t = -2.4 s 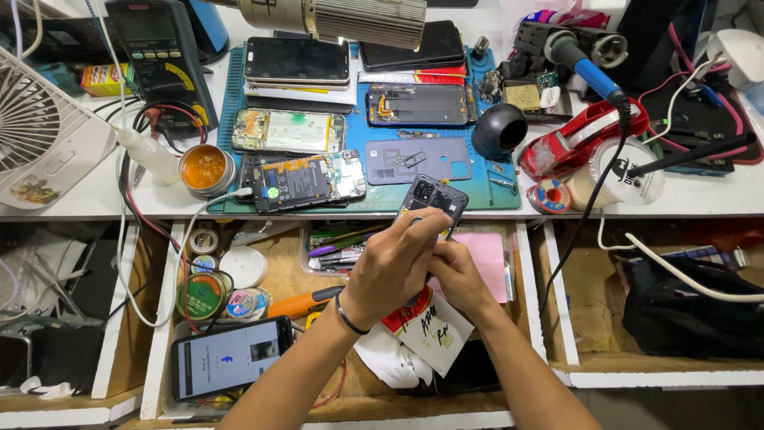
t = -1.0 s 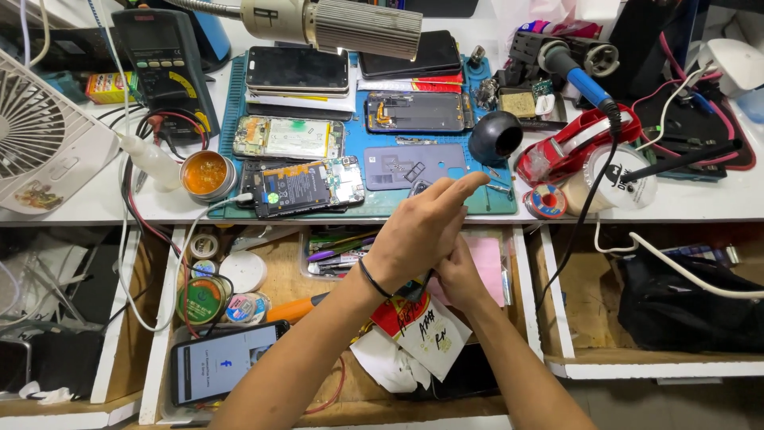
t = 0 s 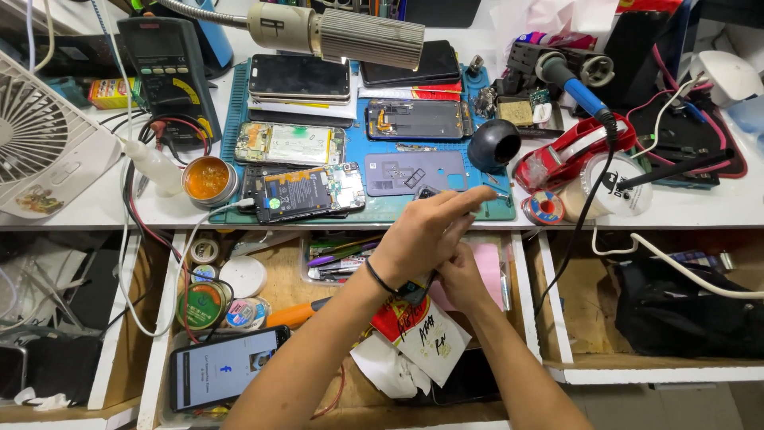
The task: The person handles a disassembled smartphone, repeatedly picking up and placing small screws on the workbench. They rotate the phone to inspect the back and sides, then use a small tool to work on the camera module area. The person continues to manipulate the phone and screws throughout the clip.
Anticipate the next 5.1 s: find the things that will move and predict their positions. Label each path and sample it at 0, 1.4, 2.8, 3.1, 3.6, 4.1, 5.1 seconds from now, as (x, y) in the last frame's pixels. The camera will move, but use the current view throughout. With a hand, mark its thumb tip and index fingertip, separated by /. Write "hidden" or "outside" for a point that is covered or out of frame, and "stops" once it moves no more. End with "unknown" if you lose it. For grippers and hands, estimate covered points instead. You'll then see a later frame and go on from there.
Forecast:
dark smartphone with exposed white battery: (421, 239) (420, 246) (422, 248) (424, 247) (428, 247) (426, 248) (424, 223)
right hand: (430, 257)/(424, 254) (424, 255)/(444, 265) (423, 254)/(437, 262) (423, 256)/(434, 261) (423, 257)/(438, 266) (424, 258)/(443, 266) (433, 243)/(431, 240)

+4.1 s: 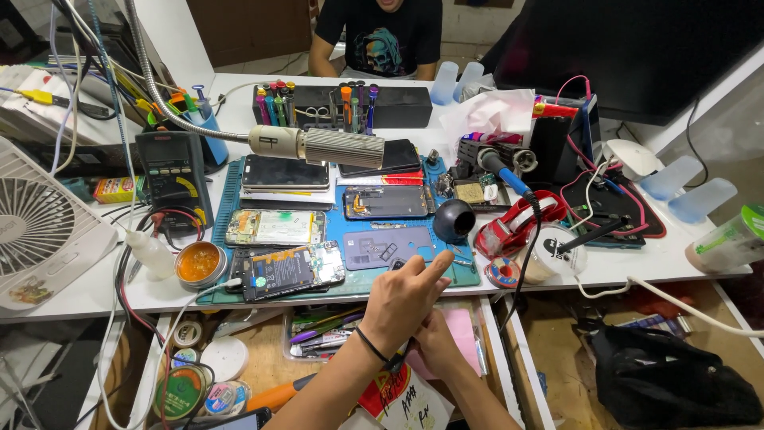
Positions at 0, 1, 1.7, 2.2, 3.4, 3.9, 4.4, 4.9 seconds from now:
dark smartphone with exposed white battery: (400, 314) (398, 291) (411, 302) stops
small black precision screwdriver: hidden hidden (351, 219) (351, 220) (382, 305) (386, 310) (383, 307) (370, 299)
left hand: (448, 283)/(446, 258) (435, 277)/(456, 254) (352, 223)/(352, 201) (352, 225)/(354, 205) (385, 316)/(375, 301) (392, 318)/(384, 304) (388, 317)/(379, 302) (374, 307)/(357, 288)
right hand: (399, 324)/(417, 330) (407, 310)/(405, 307) (419, 309)/(408, 305) (417, 310)/(405, 305) (413, 293)/(406, 306) (415, 292)/(408, 308) (410, 294)/(406, 310) (407, 295)/(404, 311)

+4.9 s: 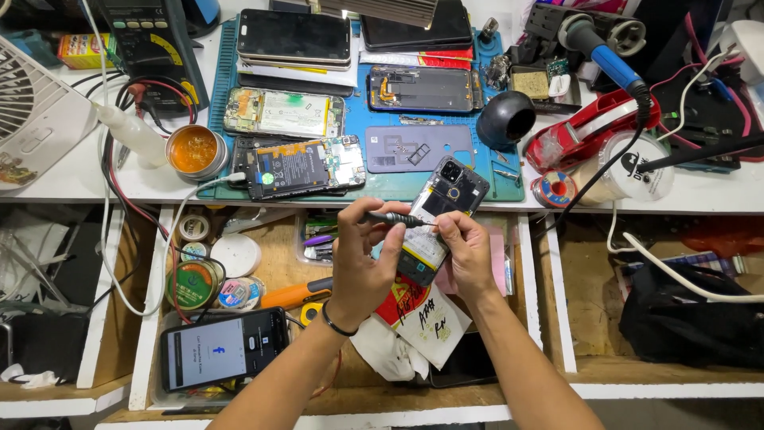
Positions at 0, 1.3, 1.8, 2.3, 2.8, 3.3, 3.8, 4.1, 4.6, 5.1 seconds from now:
dark smartphone with exposed white battery: (438, 220) (422, 219) (418, 219) (415, 235) (421, 233) (413, 233) (419, 240) (419, 236) stops
left hand: (401, 228)/(382, 204) (414, 237)/(405, 221) (418, 223)/(432, 204) (469, 207)/(481, 175) (455, 174)/(460, 140) (447, 192)/(477, 163) (468, 182)/(454, 149) (480, 201)/(486, 156) (465, 183)/(461, 140) (463, 176)/(460, 135)
right hand: (439, 213)/(433, 231) (419, 248)/(406, 247) (415, 244)/(405, 243) (409, 235)/(407, 237) (413, 232)/(412, 222) (419, 228)/(415, 217) (416, 232)/(414, 223) (420, 228)/(414, 215) (417, 234)/(417, 222) (418, 233)/(417, 223)

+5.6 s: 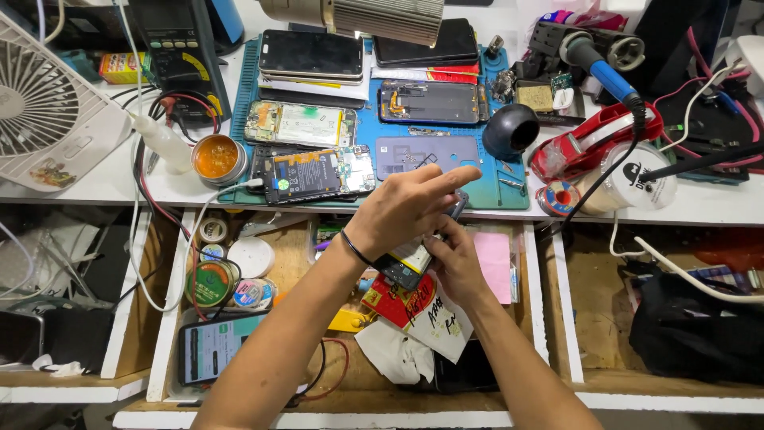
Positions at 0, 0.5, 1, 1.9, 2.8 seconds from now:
dark smartphone with exposed white battery: (425, 239) (429, 242) (456, 220) (460, 220) (434, 231)
small black precision screwdriver: hidden hidden (394, 125) (391, 129) (391, 238)
left hand: (453, 194)/(478, 167) (455, 188)/(471, 160) (395, 129)/(388, 91) (387, 132)/(392, 108) (412, 247)/(421, 230)
right hand: (425, 239)/(425, 233) (423, 239)/(421, 235) (461, 227)/(463, 223) (465, 230)/(461, 220) (432, 228)/(425, 241)

